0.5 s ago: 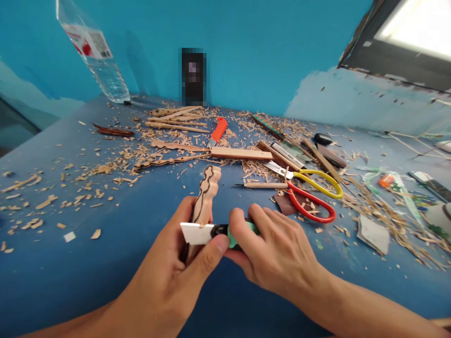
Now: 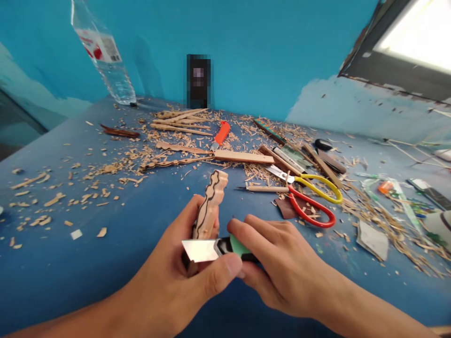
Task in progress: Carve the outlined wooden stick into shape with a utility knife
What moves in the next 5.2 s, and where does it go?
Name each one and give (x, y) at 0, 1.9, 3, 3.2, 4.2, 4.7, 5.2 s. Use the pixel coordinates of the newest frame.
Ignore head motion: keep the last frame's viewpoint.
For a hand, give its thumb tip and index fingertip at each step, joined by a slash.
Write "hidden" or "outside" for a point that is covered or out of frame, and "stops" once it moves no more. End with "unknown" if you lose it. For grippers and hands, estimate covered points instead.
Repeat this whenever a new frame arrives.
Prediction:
wooden stick with black wavy outline: (204, 228) (204, 227) (202, 221) (200, 237) (152, 199) (150, 201) (170, 189)
green and black utility knife: (240, 248) (239, 243) (237, 236) (236, 231) (267, 232) stops
left hand: (246, 246)/(223, 226) (237, 239)/(219, 226) (244, 242)/(215, 225) (242, 227)/(214, 222) (172, 170)/(167, 171) (164, 168)/(163, 169) (190, 191)/(184, 172)
right hand: (233, 268)/(228, 236) (225, 257)/(232, 228) (222, 257)/(226, 227) (224, 241)/(228, 218) unknown

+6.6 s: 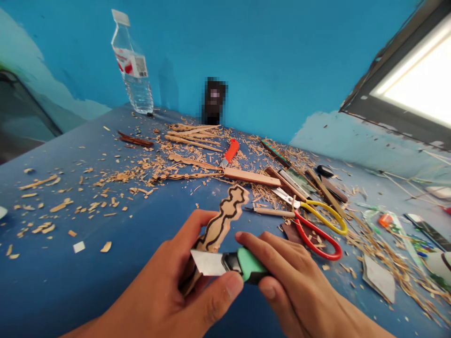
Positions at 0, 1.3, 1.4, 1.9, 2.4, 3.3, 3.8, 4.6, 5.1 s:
wooden stick with black wavy outline: (210, 242) (208, 232) (208, 232) (209, 228) (197, 264) (194, 261) (192, 264) (195, 270) (196, 270)
green and black utility knife: (251, 266) (264, 259) (278, 255) (285, 250) (232, 221) (222, 231) (223, 238) (229, 246) (230, 242)
right hand: (261, 287)/(239, 241) (265, 269)/(253, 262) (269, 269)/(256, 251) (278, 252)/(264, 245) (209, 224)/(235, 228) (203, 235)/(232, 237) (202, 240)/(230, 241) (215, 253)/(224, 245) (228, 249)/(222, 254)

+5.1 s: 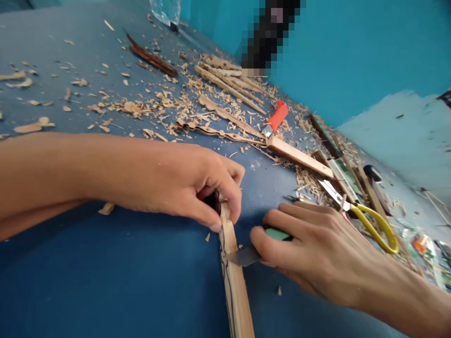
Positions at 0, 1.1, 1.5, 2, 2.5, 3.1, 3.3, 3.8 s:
green and black utility knife: (278, 236) (276, 239) (272, 233) (270, 233) (261, 234) (257, 232) (262, 225) (275, 249)
right hand: (270, 242)/(260, 247) (267, 236)/(260, 243) (279, 234)/(256, 238) (249, 239)/(278, 241) (244, 242)/(264, 235) (236, 244)/(285, 251) (244, 237)/(274, 243) (253, 260)/(272, 258)

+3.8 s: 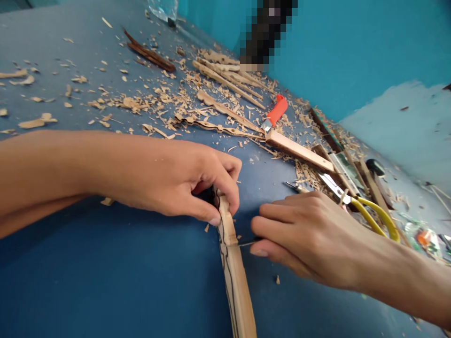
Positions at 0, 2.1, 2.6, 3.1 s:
wooden stick with black wavy outline: (232, 257) hidden outside hidden
green and black utility knife: (271, 238) outside outside outside
right hand: (250, 248)/(270, 247) (439, 307)/(427, 271) outside/(402, 297) unknown

